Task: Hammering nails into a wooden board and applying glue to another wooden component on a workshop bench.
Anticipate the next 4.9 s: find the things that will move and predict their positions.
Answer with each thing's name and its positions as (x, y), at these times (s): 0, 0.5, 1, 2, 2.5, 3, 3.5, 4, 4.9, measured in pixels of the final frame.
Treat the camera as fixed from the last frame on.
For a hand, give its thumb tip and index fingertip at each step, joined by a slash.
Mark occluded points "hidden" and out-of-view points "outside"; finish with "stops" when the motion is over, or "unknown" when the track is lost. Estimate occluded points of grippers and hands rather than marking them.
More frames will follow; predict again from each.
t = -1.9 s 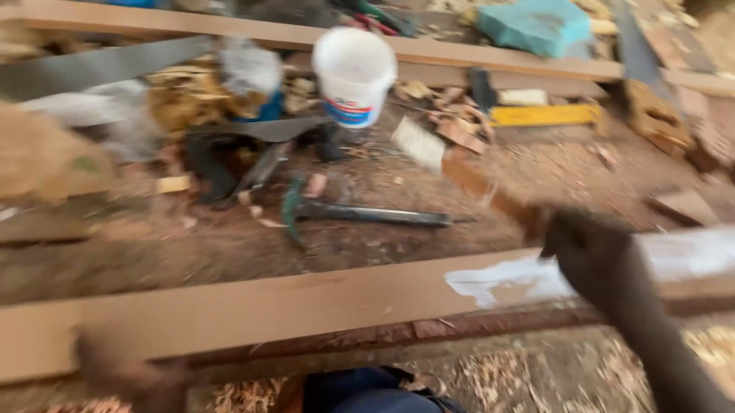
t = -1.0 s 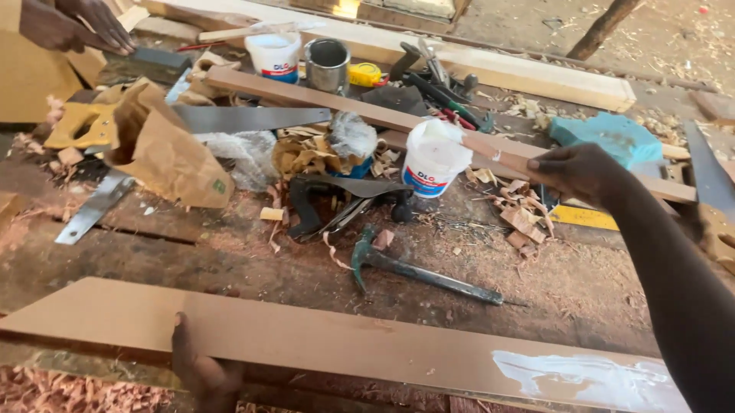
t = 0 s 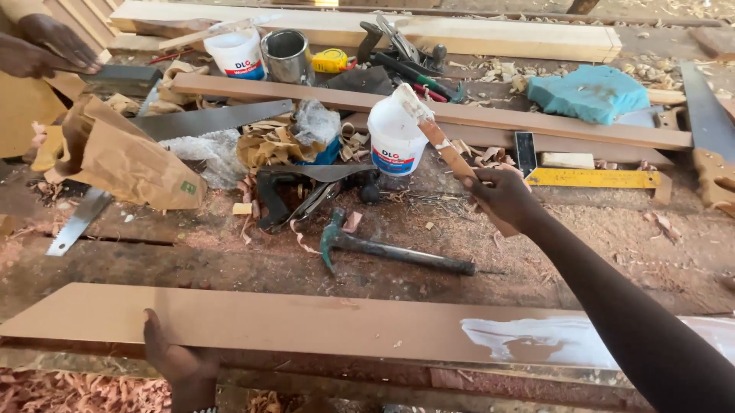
long wooden board with mitred end: (446, 333) (408, 323) (427, 324) (377, 320) (364, 320) (343, 328) (342, 325) (352, 320) (353, 313)
flat wooden glue spreader stick: (455, 161) (463, 213) (419, 410) (436, 371) (340, 357) (258, 345) (206, 345) (205, 334) (41, 343)
left hand: (177, 321)/(156, 309) (198, 314)/(172, 320) (216, 335)/(207, 302) (207, 339)/(214, 301) (208, 343)/(211, 311) (206, 338)/(215, 318) (216, 342)/(215, 330) (241, 336)/(243, 333) (266, 344)/(254, 352)
right hand: (465, 183)/(461, 181) (451, 273)/(447, 276) outside outside outside outside/(271, 404) outside/(227, 399) outside/(212, 388) outside/(86, 370)

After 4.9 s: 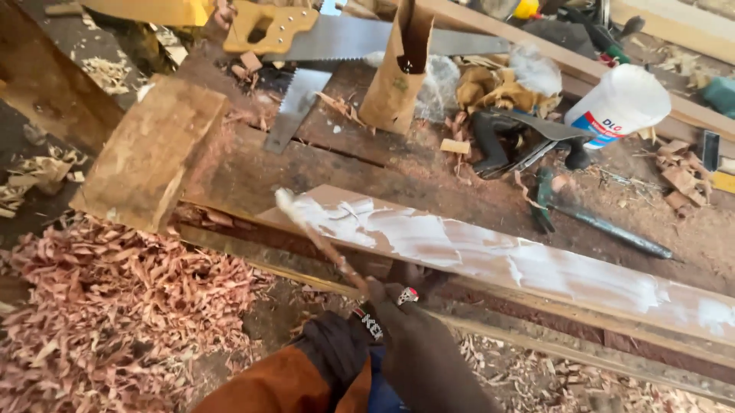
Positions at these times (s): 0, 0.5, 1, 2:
long wooden board with mitred end: (563, 274) (562, 270) (567, 270) (587, 275)
flat wooden glue spreader stick: (326, 247) (360, 254) (362, 224) (485, 297)
left hand: (439, 283)/(433, 289) (429, 279)/(426, 296) (428, 266)/(451, 278) (440, 276)/(419, 295)
right hand: (407, 336)/(376, 281) (433, 332)/(409, 291) (426, 321)/(397, 261) (553, 393)/(537, 346)

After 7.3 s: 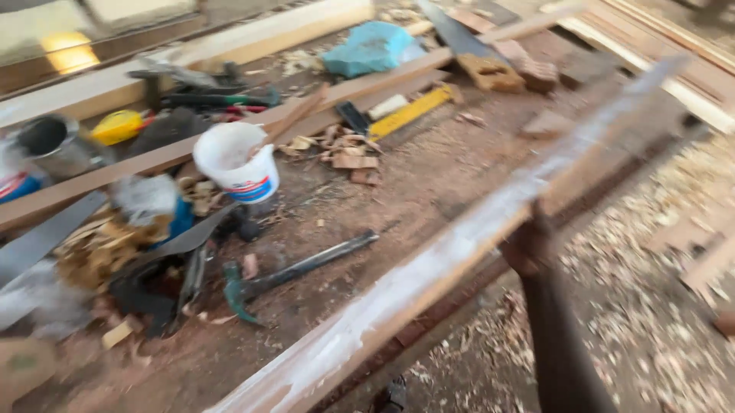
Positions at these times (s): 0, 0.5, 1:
long wooden board with mitred end: (448, 252) (398, 340) (318, 403)
right hand: (542, 190)/(505, 188) (518, 264)/(507, 261) (369, 406)/(319, 371)

